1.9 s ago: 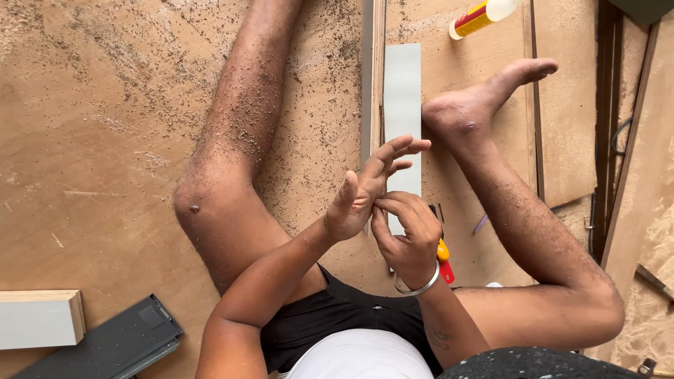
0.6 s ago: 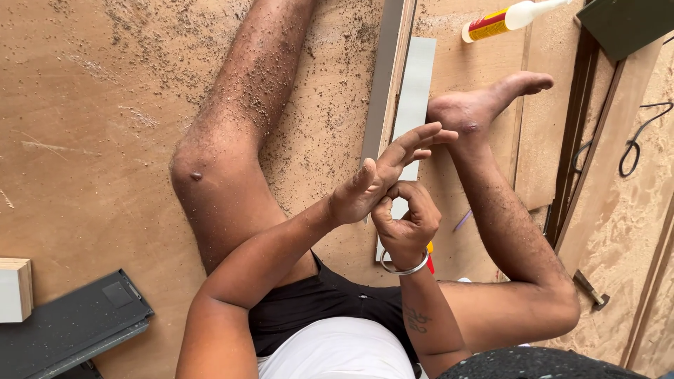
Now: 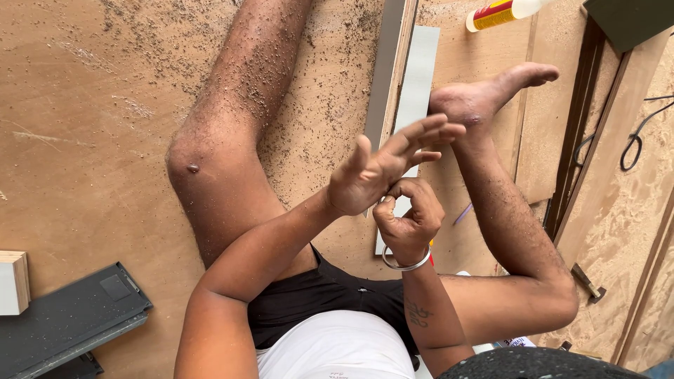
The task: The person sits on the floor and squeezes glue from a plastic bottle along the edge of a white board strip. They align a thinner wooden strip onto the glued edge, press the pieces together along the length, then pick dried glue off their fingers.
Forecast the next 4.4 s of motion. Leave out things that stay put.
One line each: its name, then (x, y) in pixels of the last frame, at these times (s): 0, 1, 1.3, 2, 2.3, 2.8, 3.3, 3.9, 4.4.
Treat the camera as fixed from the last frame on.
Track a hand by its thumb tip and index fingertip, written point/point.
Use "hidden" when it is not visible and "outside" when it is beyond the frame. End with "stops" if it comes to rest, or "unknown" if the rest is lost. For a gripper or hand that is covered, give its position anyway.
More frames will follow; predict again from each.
left hand: (358, 142)/(441, 124) (358, 141)/(426, 103) (358, 133)/(419, 104) (355, 132)/(418, 101) (352, 128)/(413, 100) (352, 126)/(415, 99) (350, 123)/(413, 97) (349, 120)/(413, 94) (349, 117)/(412, 97)
right hand: (389, 197)/(392, 190) (390, 188)/(383, 184) (385, 184)/(379, 182) (388, 185)/(381, 182) (387, 180)/(383, 180) (392, 181)/(385, 184) stops

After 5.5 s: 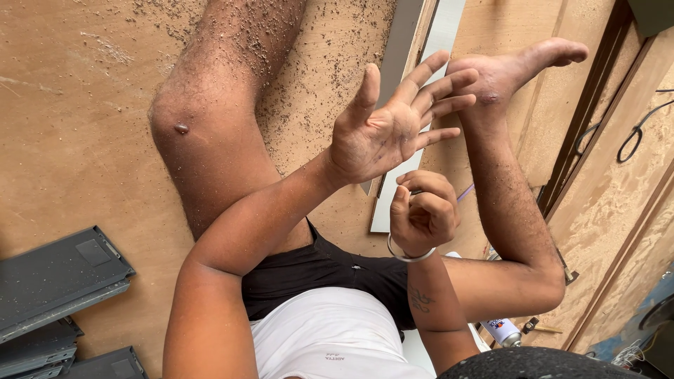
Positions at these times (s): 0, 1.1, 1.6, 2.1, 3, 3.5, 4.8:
left hand: (367, 75)/(443, 59) (364, 78)/(446, 56) (390, 110)/(455, 74) (370, 89)/(446, 63) (368, 86)/(442, 64) (363, 80)/(439, 60) (368, 87)/(436, 63)
right hand: (396, 185)/(413, 197) (399, 160)/(408, 158) (404, 166)/(399, 159) (396, 160)/(403, 159) (405, 159)/(399, 160) (405, 158)/(404, 162) (395, 156)/(395, 157)

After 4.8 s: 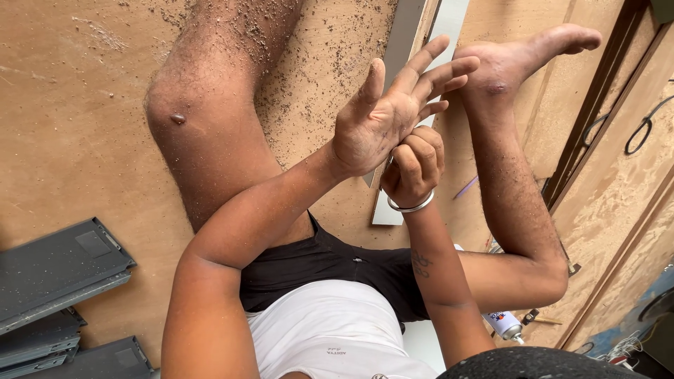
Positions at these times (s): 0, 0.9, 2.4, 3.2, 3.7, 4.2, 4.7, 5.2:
left hand: (369, 71)/(443, 46) (393, 92)/(450, 53) (394, 97)/(451, 51) (401, 96)/(453, 59) (400, 93)/(456, 62) (403, 92)/(444, 53) (394, 78)/(453, 57) (399, 88)/(460, 58)
right hand: (397, 145)/(397, 147) (394, 146)/(404, 147) (405, 135)/(413, 134) (408, 139)/(418, 135) (414, 142)/(424, 137) (407, 134)/(414, 132) (410, 136)/(416, 132) (415, 142)/(423, 139)

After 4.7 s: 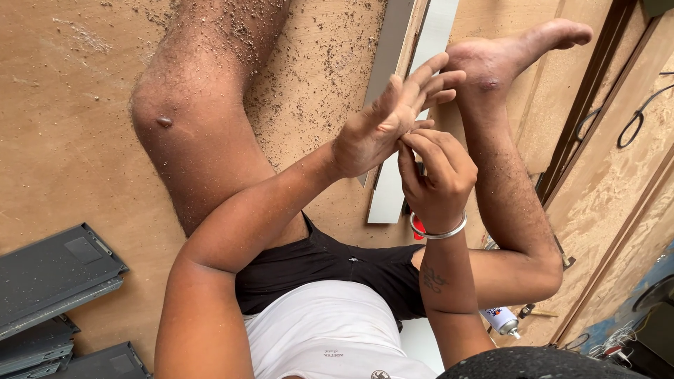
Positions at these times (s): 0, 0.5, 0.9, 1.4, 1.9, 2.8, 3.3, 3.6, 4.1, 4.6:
left hand: (383, 85)/(442, 60) (388, 96)/(449, 62) (383, 109)/(457, 66) (382, 112)/(450, 62) (391, 129)/(447, 62) (392, 110)/(445, 56) (360, 71)/(445, 49) (364, 75)/(464, 65) (430, 109)/(467, 120) (471, 181)/(475, 172)
right hand: (402, 140)/(407, 137) (407, 146)/(414, 143) (403, 152)/(412, 148) (404, 149)/(416, 147) (403, 141)/(413, 140) (401, 156)/(408, 152) (411, 175)/(413, 178) (413, 169)/(418, 167) (422, 191)/(419, 184) (490, 186)/(485, 179)

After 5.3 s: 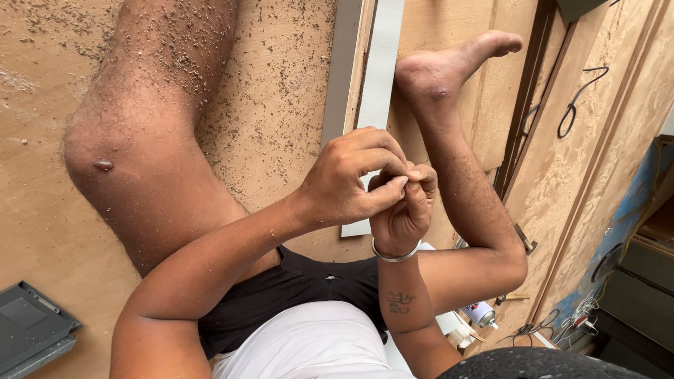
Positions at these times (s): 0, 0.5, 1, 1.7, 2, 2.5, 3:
left hand: (405, 180)/(400, 179) (399, 171)/(395, 175) (400, 170)/(393, 169) (392, 165)/(384, 169) (391, 164)/(386, 166) (405, 169)/(401, 164) (397, 164)/(388, 163)
right hand: (413, 183)/(412, 181) (409, 177)/(408, 173) (408, 174)/(408, 167) (401, 170)/(399, 162) (401, 169)/(399, 162) (410, 168)/(413, 165) (402, 167)/(400, 162)

